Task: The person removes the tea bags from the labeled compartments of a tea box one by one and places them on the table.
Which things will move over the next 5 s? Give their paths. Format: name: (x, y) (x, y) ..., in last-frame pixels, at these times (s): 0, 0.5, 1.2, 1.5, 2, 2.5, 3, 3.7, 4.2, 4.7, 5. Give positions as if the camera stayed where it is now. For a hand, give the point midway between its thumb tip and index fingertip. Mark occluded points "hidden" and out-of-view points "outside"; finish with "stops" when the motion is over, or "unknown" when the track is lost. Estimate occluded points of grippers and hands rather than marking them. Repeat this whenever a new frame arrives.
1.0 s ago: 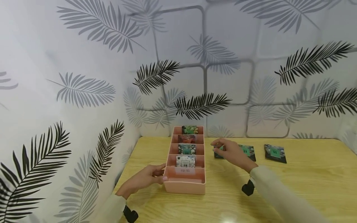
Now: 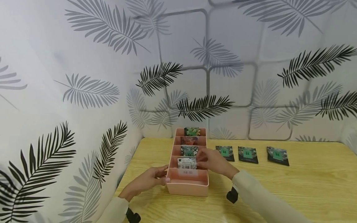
white and black tea bag: (187, 164) (185, 165) (186, 164) (189, 160) (195, 154) (203, 154) (215, 157) (228, 164) (229, 171) stops
right hand: (196, 157) (192, 161) (192, 158) (194, 152) (201, 145) (209, 144) (219, 147) (230, 153) (231, 158) (229, 159) (228, 161)

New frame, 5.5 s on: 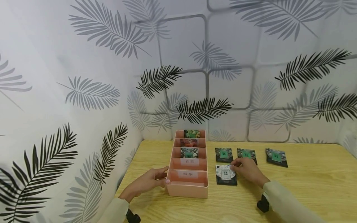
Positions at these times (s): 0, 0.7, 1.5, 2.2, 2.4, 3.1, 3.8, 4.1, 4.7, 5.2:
teal floral tea bag: (189, 153) (189, 153) (189, 153) (189, 153) (189, 153) (186, 154) (186, 153) (187, 151) (192, 148) (202, 152)
right hand: (227, 162) (228, 160) (220, 147) (199, 146) (197, 147) (194, 149) (193, 149) (195, 143) (200, 138) (209, 141)

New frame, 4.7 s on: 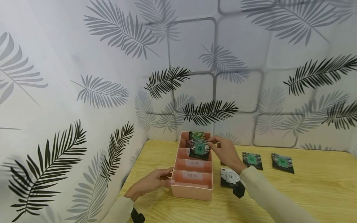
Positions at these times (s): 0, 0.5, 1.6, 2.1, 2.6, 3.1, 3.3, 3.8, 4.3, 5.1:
teal floral tea bag: (200, 149) (210, 153) (233, 165) (245, 169) (252, 172) (259, 179) (262, 181) (265, 183) (263, 183) (262, 184)
right hand: (206, 140) (215, 143) (237, 153) (247, 157) (254, 159) (258, 165) (260, 167) (262, 169) stops

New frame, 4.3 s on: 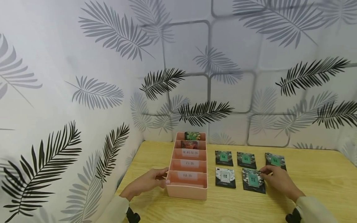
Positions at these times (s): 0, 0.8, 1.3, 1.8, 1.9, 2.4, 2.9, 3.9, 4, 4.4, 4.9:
teal floral tea bag: (253, 180) (251, 181) (251, 180) (243, 178) stops
right hand: (254, 169) (253, 169) (253, 170) (250, 163) (247, 161) (225, 148) (207, 142) (196, 139) (195, 139) (195, 140) (194, 142)

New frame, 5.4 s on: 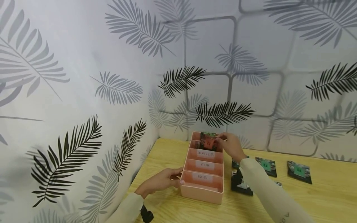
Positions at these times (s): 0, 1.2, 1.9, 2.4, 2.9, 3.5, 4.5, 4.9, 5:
red and black tea bag: (209, 142) (238, 154) (256, 166) (268, 173) (279, 179) (292, 186) (309, 197) (313, 200) (313, 200)
right hand: (214, 136) (241, 145) (258, 155) (270, 162) (280, 166) (292, 170) (304, 179) (305, 182) (306, 184)

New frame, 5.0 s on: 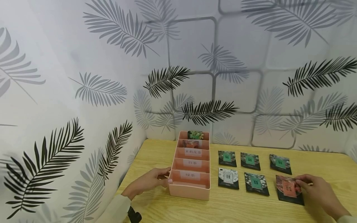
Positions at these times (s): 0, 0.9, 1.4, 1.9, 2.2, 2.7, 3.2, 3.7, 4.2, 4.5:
right hand: (286, 175) (287, 175) (286, 174) (284, 166) (272, 160) (247, 149) (224, 143) (209, 140) (199, 138) (199, 138)

